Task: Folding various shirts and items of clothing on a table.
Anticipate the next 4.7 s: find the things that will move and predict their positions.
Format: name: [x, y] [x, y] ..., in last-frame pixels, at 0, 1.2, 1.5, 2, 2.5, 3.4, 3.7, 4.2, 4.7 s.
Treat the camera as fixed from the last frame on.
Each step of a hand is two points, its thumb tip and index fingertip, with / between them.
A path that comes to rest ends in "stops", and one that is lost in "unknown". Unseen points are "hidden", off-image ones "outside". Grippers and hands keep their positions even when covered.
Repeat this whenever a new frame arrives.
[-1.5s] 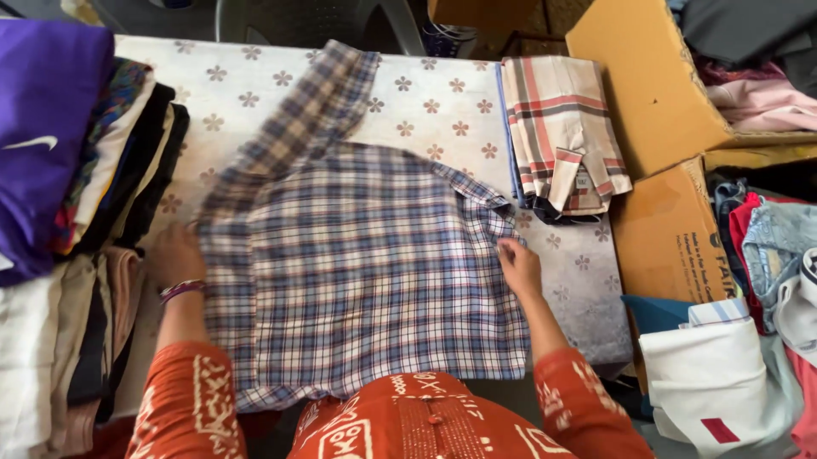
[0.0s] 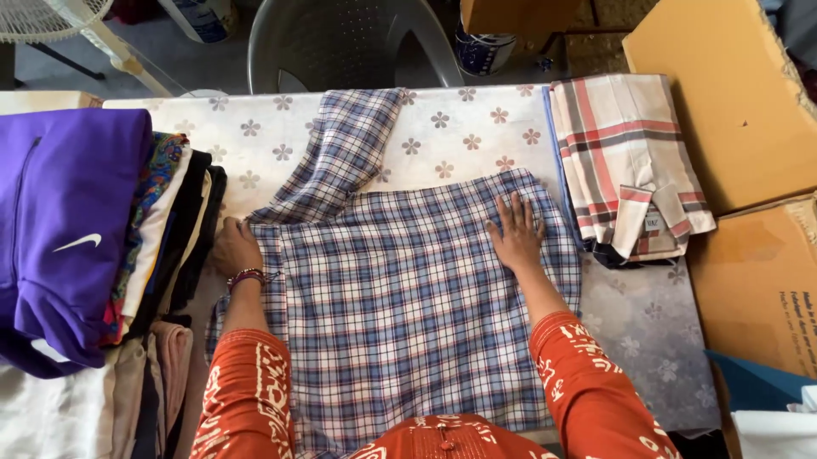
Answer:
blue and white plaid shirt: [396, 306] [402, 298] [412, 287] [419, 310] [409, 325] [406, 355] [393, 316] [394, 289] [396, 313]
left hand: [245, 223]/[236, 225] [303, 239]/[287, 212] [298, 237]/[283, 211] [317, 375]/[295, 347] [299, 452]/[268, 457] outside/[260, 440] [249, 336]/[251, 320] [289, 434]/[239, 435] [277, 344]/[275, 318]
right hand: [488, 223]/[499, 196] [550, 328]/[570, 325] [582, 318]/[603, 313] [565, 400]/[569, 397] [578, 426]/[595, 394] [585, 404]/[581, 393] [565, 309]/[561, 306] [547, 320]/[555, 303] [551, 328]/[562, 307]

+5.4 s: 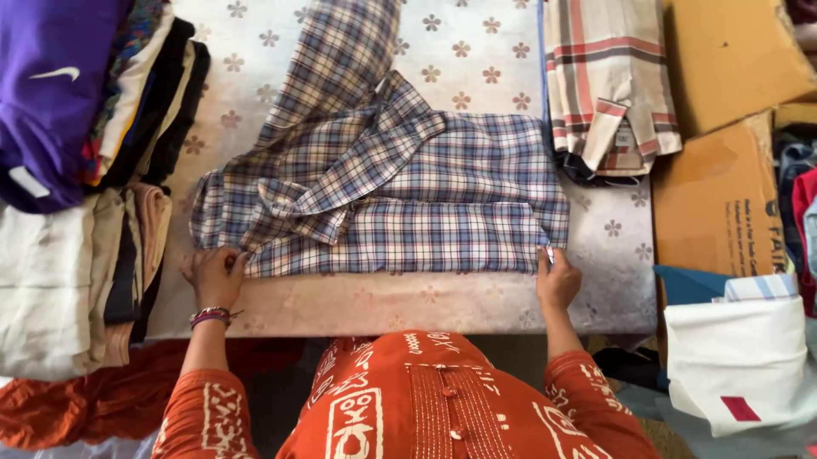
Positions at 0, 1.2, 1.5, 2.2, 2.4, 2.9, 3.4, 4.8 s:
left hand: [249, 256]/[233, 251] [245, 229]/[234, 227] [256, 239]/[236, 230] [268, 243]/[238, 234] [264, 239]/[236, 233] [238, 226]/[230, 226] [221, 222]/[210, 214] [333, 26]/[314, 30]
right hand: [541, 250]/[550, 255] [542, 248]/[543, 239] [453, 176]/[448, 165] [474, 75]/[472, 68] [557, 151]/[573, 133] [535, 244]/[559, 229] [519, 244]/[545, 224] [486, 132]/[498, 98]

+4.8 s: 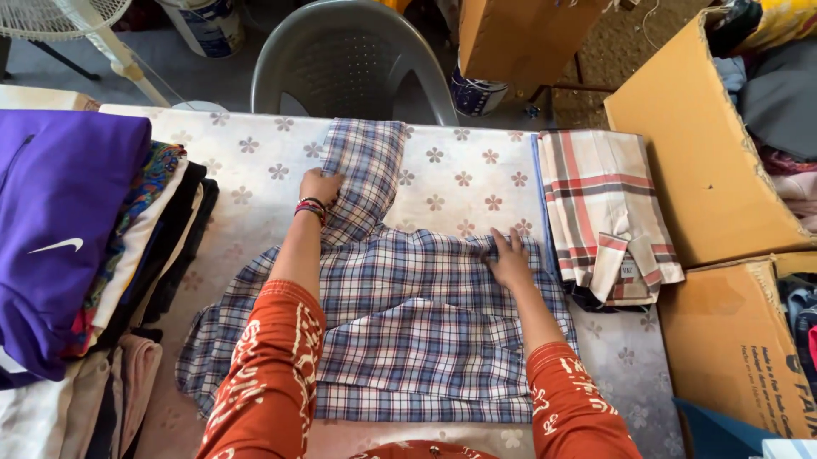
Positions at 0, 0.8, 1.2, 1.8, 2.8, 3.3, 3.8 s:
blue and white plaid shirt: [389, 325] [388, 359] [381, 361] [385, 358] [378, 367] [369, 394] [377, 376]
left hand: [338, 170]/[319, 171] [238, 370]/[257, 368] [267, 403]/[267, 403] [246, 305]/[225, 286] [319, 292]/[318, 278] [317, 363]/[319, 350] [270, 358]/[271, 352]
right hand: [484, 260]/[495, 229] [523, 370]/[522, 357] [531, 370]/[529, 359] [498, 356]/[512, 325] [488, 368]/[514, 330] outside [574, 424]/[571, 396]

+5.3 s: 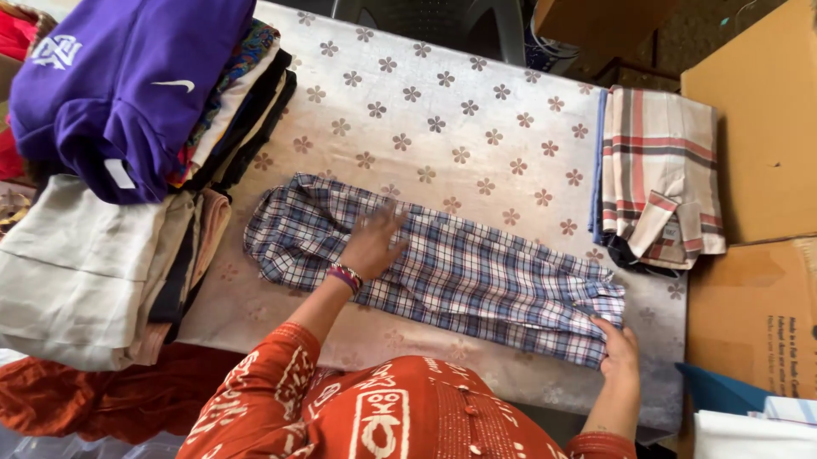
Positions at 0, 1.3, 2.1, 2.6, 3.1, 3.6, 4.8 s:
blue and white plaid shirt: [434, 270] [374, 254] [463, 268] [455, 265] [548, 292] [716, 141] [678, 159]
left hand: [402, 239]/[397, 208] [378, 300]/[376, 243] [429, 254]/[435, 259] [408, 288]/[409, 284] [510, 271]/[512, 255] [649, 151]/[647, 124] [478, 289]/[487, 262]
right hand: [595, 317]/[603, 308] [453, 293]/[451, 288] [530, 237]/[537, 233] [488, 294]/[484, 286] [582, 289]/[575, 261] [753, 172]/[763, 153] [810, 381]/outside

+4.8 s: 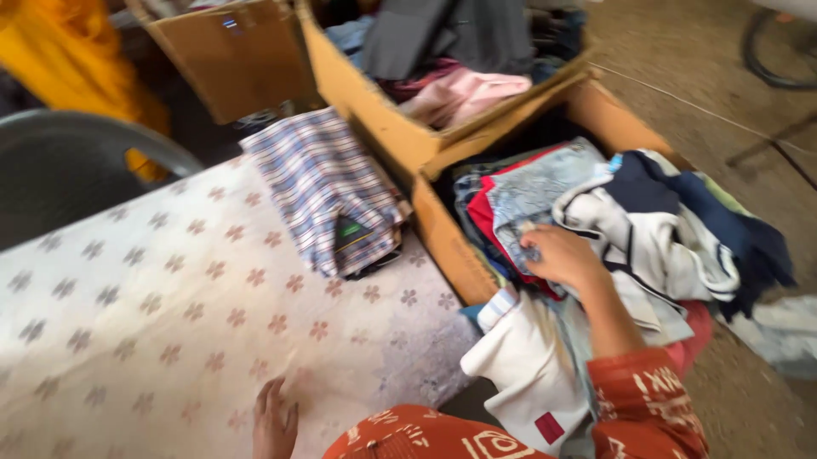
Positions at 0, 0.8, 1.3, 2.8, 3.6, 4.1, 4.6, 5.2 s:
light blue printed shirt: [543, 201] [584, 135] outside [304, 295] [230, 393] [271, 397] [242, 382] [265, 362]
left hand: [293, 405]/[278, 378] outside outside outside outside outside outside outside
right hand: [527, 266]/[524, 242] [580, 171]/[585, 143] outside [92, 329]/[63, 290] [354, 408]/[330, 379] [450, 413]/[433, 405] [423, 313]/[416, 307] [424, 314]/[430, 313]

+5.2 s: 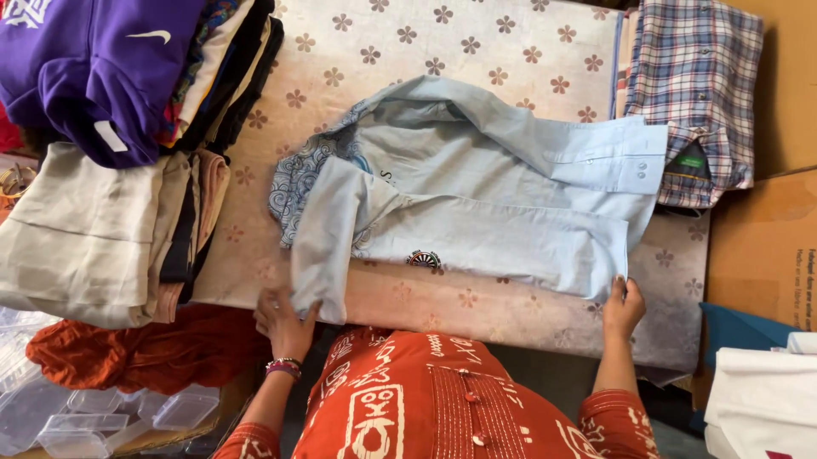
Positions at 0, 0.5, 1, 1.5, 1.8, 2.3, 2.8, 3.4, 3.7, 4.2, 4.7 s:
light blue printed shirt: [466, 198] [463, 199] [476, 198] [470, 225] [468, 230] [469, 227] [466, 225] [468, 232] [453, 229] [464, 222] [479, 222]
left hand: [317, 299]/[282, 286] [266, 206]/[261, 191] [295, 222]/[291, 226] [310, 249]/[277, 222] [329, 241]/[324, 217] [345, 269]/[312, 220] [297, 260]/[296, 252] [333, 220]/[330, 206] [461, 221]/[465, 211] [522, 210]/[528, 176] [440, 151]/[447, 135]
right hand: [618, 275]/[620, 279] [640, 268]/[643, 273] [652, 283]/[648, 300] [617, 293]/[630, 296] [470, 251]/[470, 237] [522, 212]/[525, 201] [690, 259]/[695, 254] [637, 273]/[645, 264] [618, 209]/[628, 189] [629, 185]/[637, 181] [588, 176]/[600, 152]

